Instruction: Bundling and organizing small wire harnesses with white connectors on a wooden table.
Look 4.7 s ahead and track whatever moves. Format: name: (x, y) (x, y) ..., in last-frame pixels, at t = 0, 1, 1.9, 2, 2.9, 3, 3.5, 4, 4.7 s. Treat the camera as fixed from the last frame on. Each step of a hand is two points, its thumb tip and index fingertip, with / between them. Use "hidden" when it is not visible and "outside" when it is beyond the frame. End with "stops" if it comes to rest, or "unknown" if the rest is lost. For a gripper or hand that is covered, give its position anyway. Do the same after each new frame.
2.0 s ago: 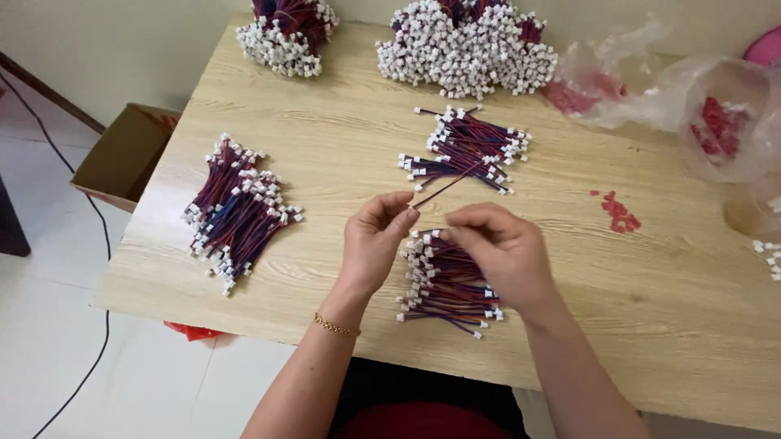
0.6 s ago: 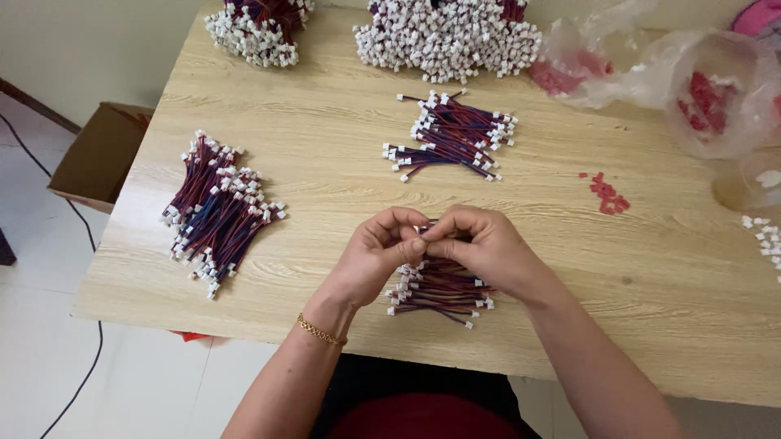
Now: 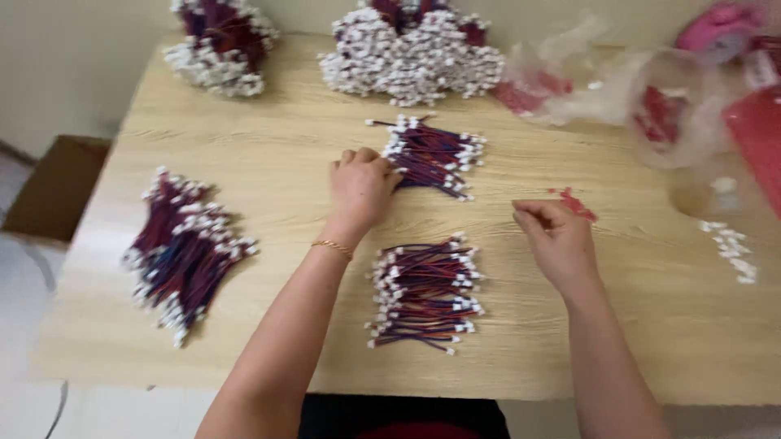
red and blue wire harness with white connectors: hidden (408, 182) (416, 253) (418, 252) (418, 258) (425, 256) (425, 242) (425, 242) hidden
red and blue wire harness with white connectors: hidden (417, 209) (417, 209) (417, 209) (417, 209) (417, 209) (424, 200) (428, 193) (415, 243)
left hand: (399, 179)/(389, 169) (378, 184)/(376, 174) (383, 250)/(374, 229) (387, 252)/(378, 229) (396, 273)/(396, 249) (386, 255)/(384, 236) (394, 190)/(396, 181) (387, 203)/(383, 194) (382, 230)/(382, 222)
right hand: (517, 215)/(515, 207) (545, 175)/(547, 173) (389, 259)/(385, 249) (392, 259)/(388, 247) (393, 271)/(392, 267) (390, 271)/(384, 263) (576, 190)/(578, 191) (566, 187)/(565, 193) (405, 247)/(397, 238)

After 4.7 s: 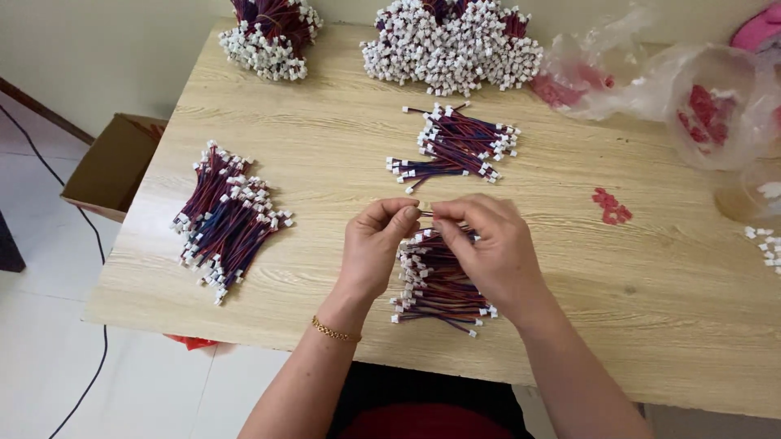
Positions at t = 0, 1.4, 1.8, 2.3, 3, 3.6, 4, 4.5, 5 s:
red and blue wire harness with white connectors: (447, 216) (463, 231) (464, 237) (462, 243) (479, 250) (463, 234) (459, 244) (449, 234) (449, 234)
small red plastic clip: (434, 219) (438, 223) (440, 225) (436, 227) (455, 242) hidden hidden hidden hidden
left hand: (413, 208)/(413, 202) (422, 218)/(421, 205) (427, 221)/(424, 207) (422, 225)/(420, 211) (437, 233)/(434, 216) (444, 243)/(439, 219) (439, 237)/(439, 222) (432, 157)/(433, 148) (435, 157)/(430, 148)
right hand: (437, 221)/(429, 211) (443, 224)/(441, 221) (446, 227)/(441, 224) (440, 233)/(433, 223) (458, 246)/(452, 234) (457, 255)/(446, 244) (440, 245)/(433, 237) (612, 190)/(619, 185) (592, 194)/(594, 190)

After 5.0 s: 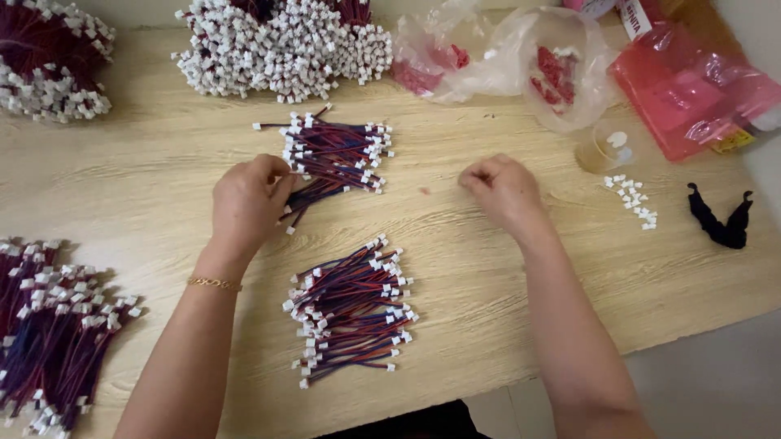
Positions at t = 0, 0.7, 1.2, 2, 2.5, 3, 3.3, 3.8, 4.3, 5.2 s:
red and blue wire harness with white connectors: (320, 178) (269, 233) (317, 232) (341, 241) (343, 273) (343, 277) (344, 272) (332, 266) stops
red and blue wire harness with white connectors: hidden hidden hidden hidden hidden hidden hidden hidden (333, 173) (317, 225)
small red plastic clip: (423, 190) (373, 204) (353, 225) (299, 278) (301, 290) (310, 292) hidden hidden hidden hidden
left hand: (294, 180)/(284, 171) (239, 265)/(228, 257) (268, 265)/(264, 250) (287, 275)/(276, 256) (295, 287)/(282, 259) (301, 297)/(284, 263) (307, 297)/(296, 265) (293, 182)/(294, 170) (302, 171)/(297, 163) (279, 281)/(273, 263)
right hand: (465, 182)/(467, 178) (374, 210)/(373, 203) (395, 239)/(403, 233) (293, 285)/(287, 276) (294, 295)/(287, 293) (305, 302)/(297, 300) (305, 298)/(301, 292) (372, 249)/(362, 238) (493, 194)/(486, 188) (475, 181)/(475, 180)

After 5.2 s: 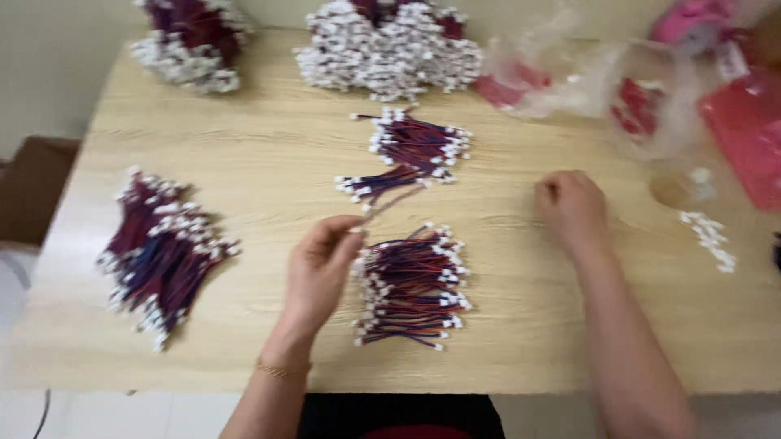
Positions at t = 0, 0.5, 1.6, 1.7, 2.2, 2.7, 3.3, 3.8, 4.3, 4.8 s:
red and blue wire harness with white connectors: (393, 201) (403, 220) (420, 238) (421, 238) (416, 245) (401, 245) (406, 240) (406, 240) hidden hidden
small red plastic clip: hidden (403, 236) (390, 241) (390, 240) (388, 259) hidden hidden hidden hidden hidden
left hand: (360, 235)/(358, 219) (361, 230)/(364, 217) (381, 242)/(375, 221) (381, 240)/(375, 219) (383, 263)/(379, 235) (350, 203)/(351, 192) (355, 171)/(356, 166) (354, 172)/(354, 167) (347, 177)/(342, 170) (377, 157)/(365, 159)
right hand: (545, 186)/(544, 186) (408, 239)/(407, 233) (388, 245)/(384, 233) (389, 249)/(390, 235) (391, 265)/(388, 260) (392, 250)/(385, 248) (577, 202)/(582, 196) (553, 184)/(556, 185) (550, 183)/(556, 183) (577, 174)/(575, 174)

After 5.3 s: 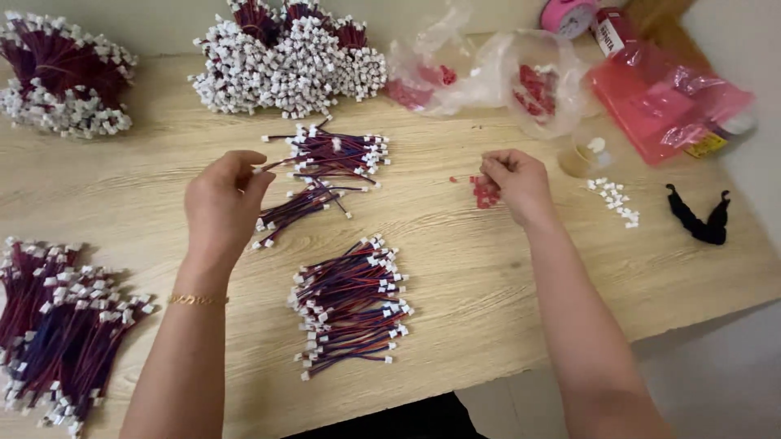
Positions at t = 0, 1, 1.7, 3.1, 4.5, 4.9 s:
red and blue wire harness with white connectors: (298, 156) (335, 239) (337, 257) (329, 276) hidden hidden
left hand: (270, 178)/(263, 159) (304, 256)/(297, 239) (303, 263)/(297, 246) (292, 260)/(295, 245) (282, 257)/(281, 241) (292, 260)/(281, 237)
right hand: (485, 162)/(486, 157) (323, 267)/(321, 252) (312, 272)/(307, 260) (325, 280)/(313, 278) (310, 265)/(307, 255) (299, 262)/(296, 255)

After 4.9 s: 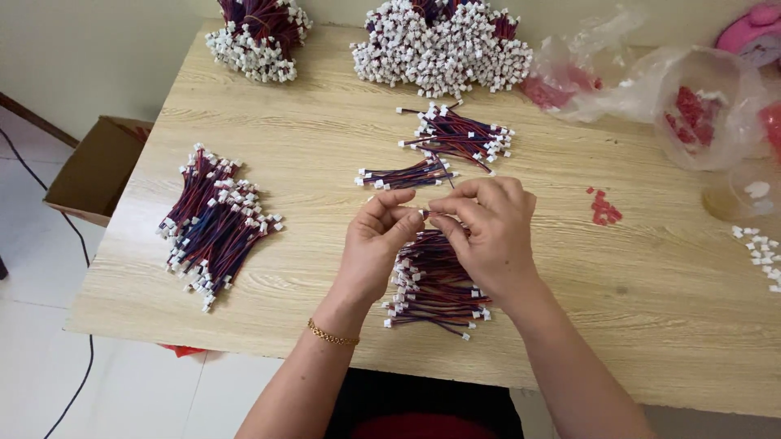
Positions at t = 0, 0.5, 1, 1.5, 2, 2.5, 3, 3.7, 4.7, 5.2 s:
red and blue wire harness with white connectors: (454, 215) (459, 226) (462, 234) (442, 240) (444, 223) (444, 223) hidden hidden hidden hidden
red and blue wire harness with white connectors: hidden hidden hidden hidden (457, 155) (449, 156) (432, 216) (440, 222) (456, 234) (446, 224)
small red plastic clip: (431, 213) (433, 225) (433, 234) hidden hidden hidden hidden hidden hidden hidden
small red plastic clip: hidden hidden hidden hidden hidden hidden (471, 228) (461, 227) (434, 235) (429, 240)
left hand: (417, 216)/(411, 194) (426, 225)/(421, 202) (428, 231)/(423, 205) (427, 230)/(421, 212) (419, 151)/(420, 148) (407, 146)/(409, 137) (399, 215)/(400, 204) (418, 229)/(419, 217) (425, 234)/(420, 211) (423, 239)/(418, 212)
right hand: (433, 214)/(434, 207) (431, 230)/(434, 219) (436, 232)/(433, 229) (425, 241)/(420, 235) (594, 194)/(597, 188) (596, 179)/(596, 179) (468, 235)/(471, 223) (464, 233)/(463, 222) (436, 238)/(432, 222) (433, 241)/(426, 236)

